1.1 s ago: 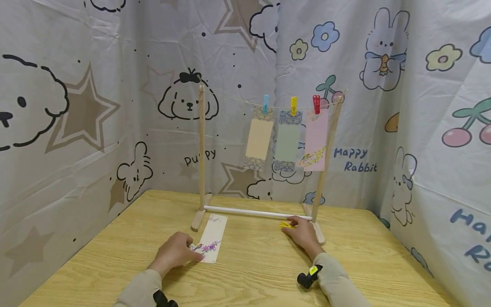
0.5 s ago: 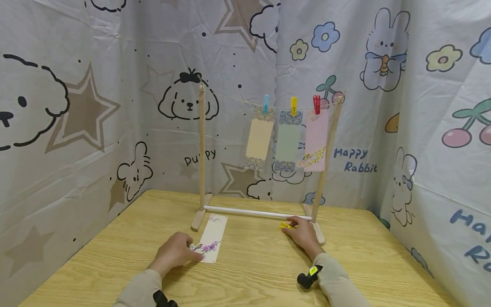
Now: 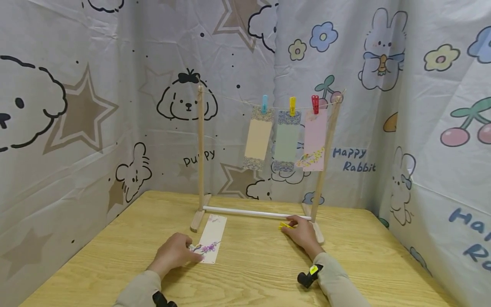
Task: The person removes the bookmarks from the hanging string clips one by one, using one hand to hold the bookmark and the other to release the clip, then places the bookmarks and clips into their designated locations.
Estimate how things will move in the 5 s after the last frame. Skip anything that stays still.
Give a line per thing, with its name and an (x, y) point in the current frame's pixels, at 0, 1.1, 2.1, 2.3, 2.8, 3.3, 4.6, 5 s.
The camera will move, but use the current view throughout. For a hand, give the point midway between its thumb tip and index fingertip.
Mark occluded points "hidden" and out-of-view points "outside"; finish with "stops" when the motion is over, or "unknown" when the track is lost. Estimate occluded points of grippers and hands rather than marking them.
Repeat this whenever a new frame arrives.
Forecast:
left hand: (199, 249) (199, 248) (199, 242) (200, 241) (203, 236) (203, 235) (209, 234) (210, 230)
right hand: (283, 221) (284, 217) (285, 214) (285, 213) (284, 212) (284, 212) (285, 211) (287, 208)

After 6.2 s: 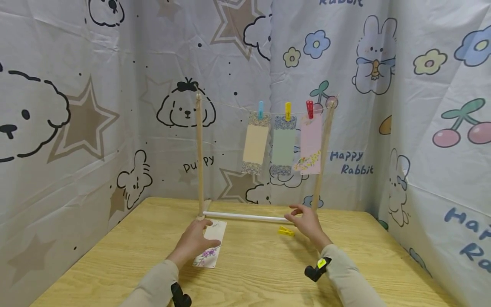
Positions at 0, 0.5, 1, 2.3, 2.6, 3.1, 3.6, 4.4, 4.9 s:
left hand: (216, 231) (217, 230) (216, 228) (225, 221) (225, 219) (227, 216) (229, 213) (231, 208) (233, 198)
right hand: (286, 209) (285, 208) (284, 208) (282, 198) (281, 197) (281, 194) (281, 190) (280, 181) (280, 172)

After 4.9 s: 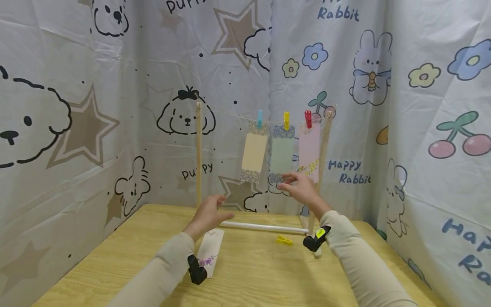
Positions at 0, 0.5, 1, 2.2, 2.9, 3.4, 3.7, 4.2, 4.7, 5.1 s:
left hand: (231, 206) (233, 193) (238, 185) (244, 168) (244, 167) (245, 166) (245, 167) (247, 171) stops
right hand: (278, 179) (280, 166) (276, 151) (269, 124) (266, 116) (264, 112) (262, 112) (257, 113) stops

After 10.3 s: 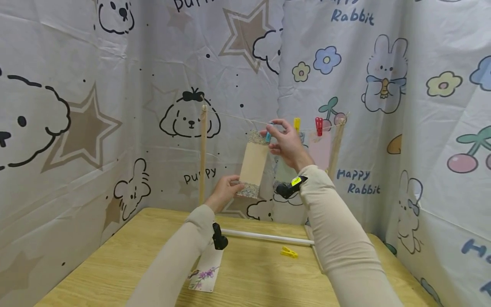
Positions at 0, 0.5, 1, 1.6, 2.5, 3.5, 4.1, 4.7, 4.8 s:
beige bookmark with patterned ends: (253, 165) (254, 167) (251, 169) (250, 172) (245, 176) (241, 185) (238, 190) (234, 198) (234, 199)
light blue clothespin: (269, 136) (270, 140) (269, 145) (270, 150) (273, 162) (277, 176) (277, 181) (278, 188) (279, 189)
left hand: (246, 182) (246, 185) (243, 186) (242, 190) (238, 194) (233, 204) (228, 207) (225, 217) (225, 219)
right hand: (267, 125) (269, 128) (269, 134) (269, 141) (271, 152) (275, 163) (276, 169) (277, 177) (277, 178)

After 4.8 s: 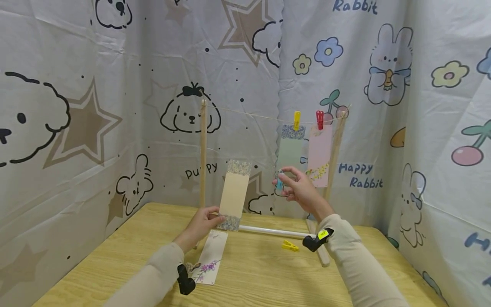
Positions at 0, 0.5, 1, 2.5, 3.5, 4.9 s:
beige bookmark with patterned ends: (234, 194) (233, 201) (229, 204) (217, 217) (212, 253) (212, 259)
light blue clothespin: (279, 184) (282, 191) (288, 200) (303, 233) (306, 244) (309, 246)
left hand: (225, 214) (223, 219) (220, 222) (207, 237) (200, 258) (200, 265)
right hand: (277, 173) (279, 180) (286, 189) (298, 218) (300, 229) (301, 231)

